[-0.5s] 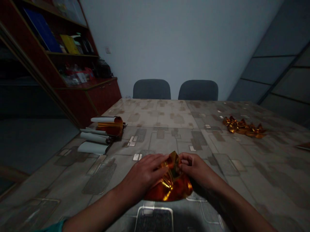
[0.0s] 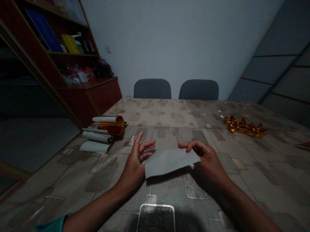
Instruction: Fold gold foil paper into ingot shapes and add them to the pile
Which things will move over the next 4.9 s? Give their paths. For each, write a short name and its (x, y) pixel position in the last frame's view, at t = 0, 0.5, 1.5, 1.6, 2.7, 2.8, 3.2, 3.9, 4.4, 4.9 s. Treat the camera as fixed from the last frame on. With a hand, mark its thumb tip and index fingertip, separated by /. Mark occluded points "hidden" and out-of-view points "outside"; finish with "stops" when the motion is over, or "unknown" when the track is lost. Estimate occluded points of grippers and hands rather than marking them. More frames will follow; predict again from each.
gold foil paper sheet: (170, 162) (175, 177) (172, 170) (172, 170) (173, 171) (173, 171) (174, 174) (174, 174) (175, 173) (174, 169)
left hand: (155, 159)/(147, 133) (159, 173)/(170, 169) (158, 175)/(163, 160) (158, 174)/(165, 163) (169, 214)/(176, 177) (168, 214)/(176, 178) (168, 220)/(177, 183) stops
right hand: (184, 153)/(190, 153) (197, 177)/(184, 183) (185, 169)/(183, 168) (185, 169)/(182, 166) (187, 169)/(186, 162) (188, 170)/(187, 162) (189, 168)/(187, 163) (189, 167)/(186, 158) (189, 167)/(186, 159) (179, 185)/(175, 185)

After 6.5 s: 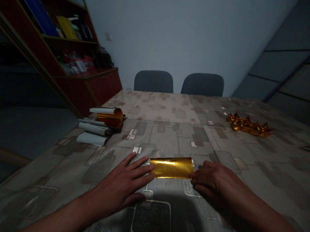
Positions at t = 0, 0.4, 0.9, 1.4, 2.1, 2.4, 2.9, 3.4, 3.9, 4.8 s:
gold foil paper sheet: (171, 168) (169, 167) (169, 166) (170, 167) (170, 168) (168, 167) (168, 165) (170, 171) (167, 170) (165, 171)
left hand: (143, 195)/(158, 177) (158, 181)/(162, 173) (165, 209)/(174, 184) (160, 203)/(168, 182) (149, 175)/(148, 181) (158, 181)/(162, 174) (154, 171)/(158, 171) (155, 174)/(158, 177) (159, 174)/(158, 175) (159, 170)/(158, 171)
right hand: (195, 182)/(201, 194) (174, 180)/(172, 178) (174, 175)/(174, 175) (183, 173)/(181, 171) (197, 172)/(186, 168) (173, 178)/(172, 177) (171, 174)/(170, 173) (180, 179)/(175, 187) (170, 175)/(171, 184) (170, 167)/(175, 179)

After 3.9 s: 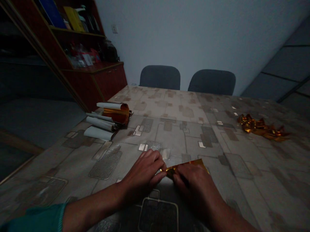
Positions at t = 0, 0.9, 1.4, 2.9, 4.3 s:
right hand: (177, 175)/(177, 184) (176, 167)/(182, 179) (177, 171)/(183, 183) (177, 170)/(180, 170) (179, 166)/(179, 169)

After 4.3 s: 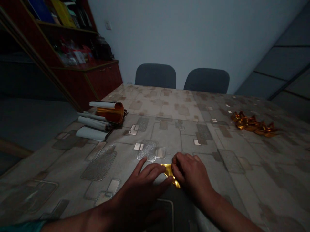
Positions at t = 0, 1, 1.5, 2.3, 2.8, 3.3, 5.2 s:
gold foil paper sheet: (170, 173) (172, 175) (172, 172) (182, 175) (180, 172) (176, 169) (170, 172)
left hand: (163, 211)/(178, 180) (159, 221)/(176, 188) (153, 200)/(165, 172) (172, 185)/(174, 176) (170, 185)/(169, 171) (164, 167)/(164, 168) (156, 204)/(159, 209)
right hand: (175, 164)/(175, 166) (176, 172)/(171, 173) (185, 188)/(169, 183) (193, 175)/(192, 174) (189, 162)/(188, 165) (181, 187)/(178, 165) (172, 183)/(172, 187)

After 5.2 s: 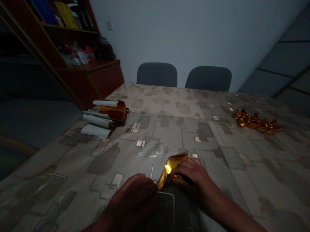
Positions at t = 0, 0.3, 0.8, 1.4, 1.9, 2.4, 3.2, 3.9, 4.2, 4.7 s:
left hand: (157, 196)/(160, 201) (157, 200)/(167, 192) (158, 201)/(165, 186) (157, 202)/(165, 187) (161, 205)/(171, 187) (159, 204)/(172, 184) (161, 218)/(167, 187) (170, 177)/(168, 178) (167, 177)/(169, 173) (162, 172)/(168, 163)
right hand: (173, 178)/(172, 181) (173, 175)/(176, 180) (174, 170)/(174, 174) (174, 169)/(175, 175) (177, 171)/(178, 171) (180, 181)/(173, 184) (189, 170)/(180, 161) (180, 160)/(179, 163) (182, 157)/(178, 156) (183, 158)/(182, 162)

